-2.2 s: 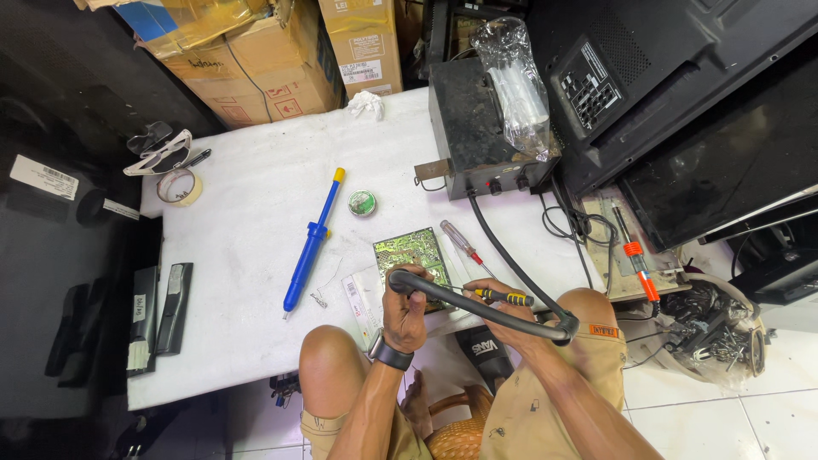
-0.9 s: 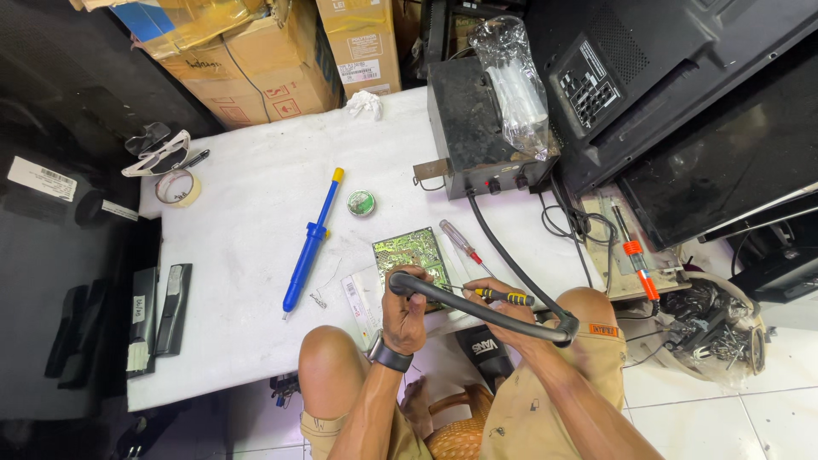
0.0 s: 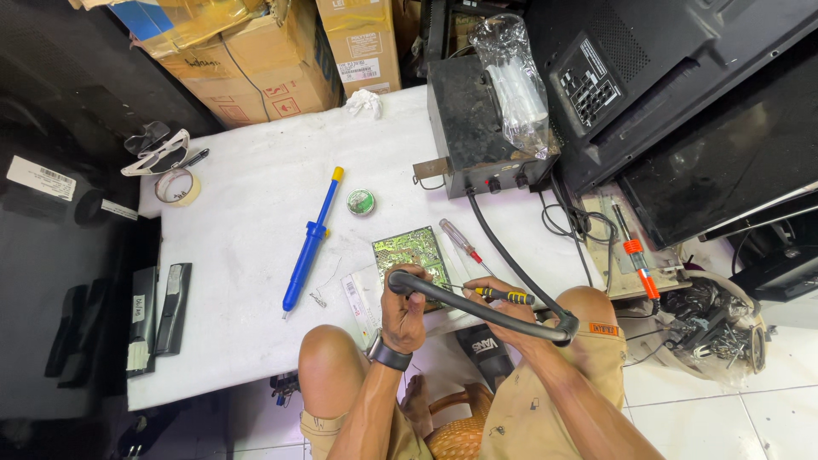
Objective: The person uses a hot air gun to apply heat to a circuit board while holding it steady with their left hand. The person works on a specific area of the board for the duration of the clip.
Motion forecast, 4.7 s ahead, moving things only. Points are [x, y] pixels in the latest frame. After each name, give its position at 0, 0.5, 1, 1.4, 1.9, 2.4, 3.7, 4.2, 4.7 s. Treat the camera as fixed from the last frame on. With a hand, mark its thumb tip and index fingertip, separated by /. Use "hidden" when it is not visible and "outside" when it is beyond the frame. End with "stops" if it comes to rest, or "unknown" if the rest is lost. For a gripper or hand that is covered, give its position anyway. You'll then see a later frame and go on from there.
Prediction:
right hand: [465, 291]/[464, 284] [463, 293]/[462, 284] [463, 300]/[462, 293] [464, 293]/[463, 287] [464, 296]/[462, 290] [463, 299]/[463, 293] [465, 310]/[459, 300] [460, 304]/[457, 299] [461, 288]/[462, 284]

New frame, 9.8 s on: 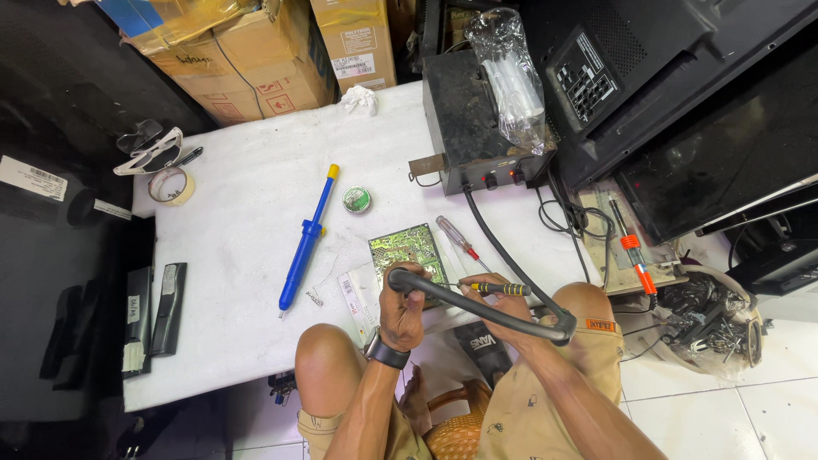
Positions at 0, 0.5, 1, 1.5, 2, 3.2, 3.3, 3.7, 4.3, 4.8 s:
right hand: [460, 288]/[462, 283] [459, 289]/[460, 283] [459, 290]/[460, 284] [460, 290]/[459, 285] [459, 289]/[459, 283] [461, 300]/[459, 292] [463, 299]/[460, 294] [462, 293]/[460, 290] [465, 307]/[456, 297] [466, 312]/[455, 302]

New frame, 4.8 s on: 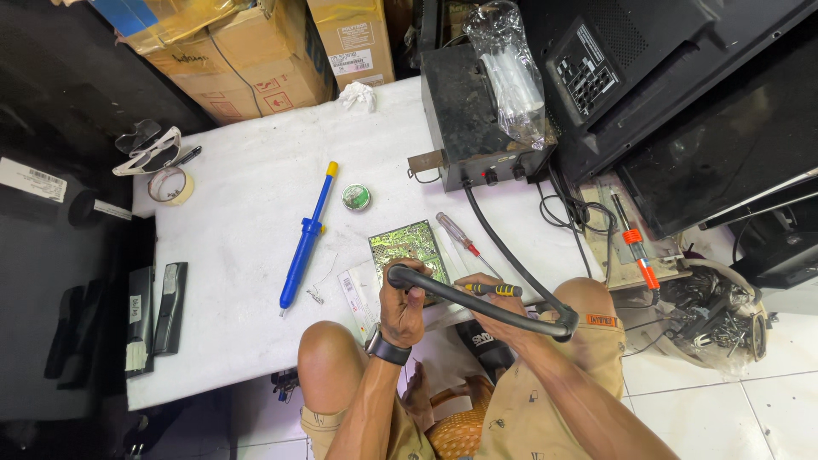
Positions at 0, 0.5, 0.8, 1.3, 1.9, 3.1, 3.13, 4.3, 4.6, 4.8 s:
yellow and black screwdriver: [488, 289] [487, 291] [492, 285] [499, 276] [499, 281] [493, 288] stops
right hand: [466, 308]/[456, 297] [464, 310]/[453, 293] [470, 297]/[458, 288] [467, 278]/[464, 278] [470, 273]/[466, 268] [474, 284]/[464, 277] [471, 285]/[463, 277] [484, 300]/[462, 290] [489, 296]/[465, 287] [466, 297]/[459, 287]

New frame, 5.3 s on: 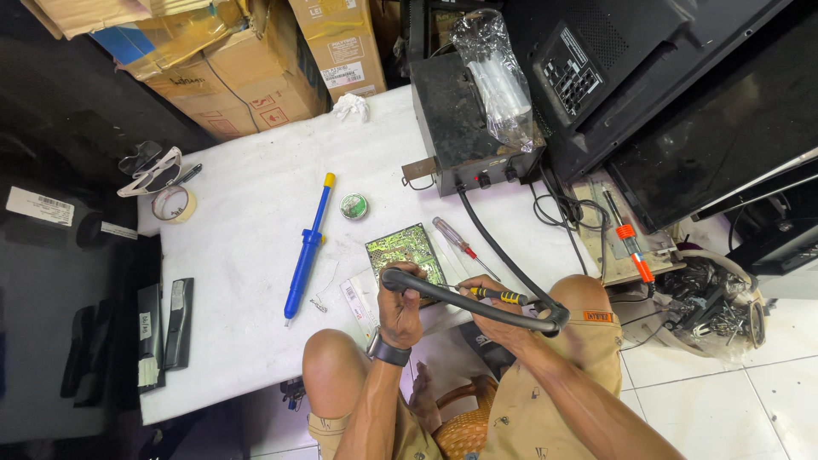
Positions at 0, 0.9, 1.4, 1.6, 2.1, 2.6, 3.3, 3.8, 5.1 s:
right hand: [461, 295]/[461, 291] [462, 297]/[458, 290] [459, 296]/[455, 288] [460, 294]/[457, 288] [460, 304]/[454, 293] [462, 300]/[457, 291] [461, 297]/[459, 290] [460, 310]/[453, 295] [468, 310]/[457, 300]

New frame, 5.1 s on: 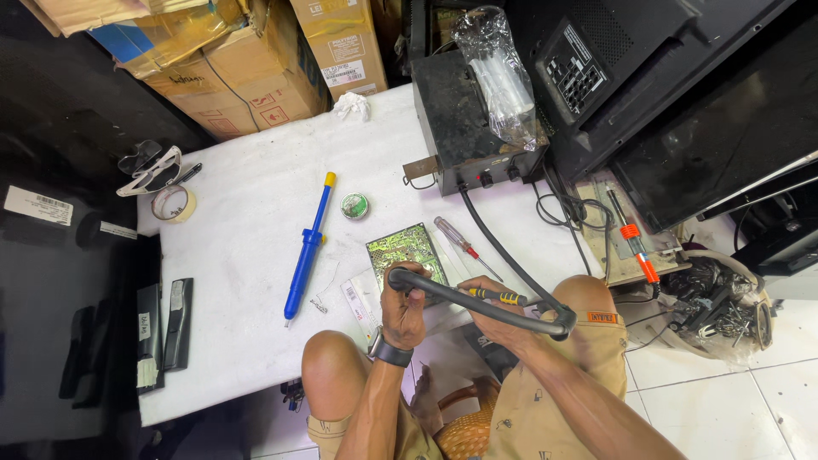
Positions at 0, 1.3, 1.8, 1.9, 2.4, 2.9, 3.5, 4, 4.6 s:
right hand: [471, 312]/[460, 301] [460, 299]/[458, 294] stops

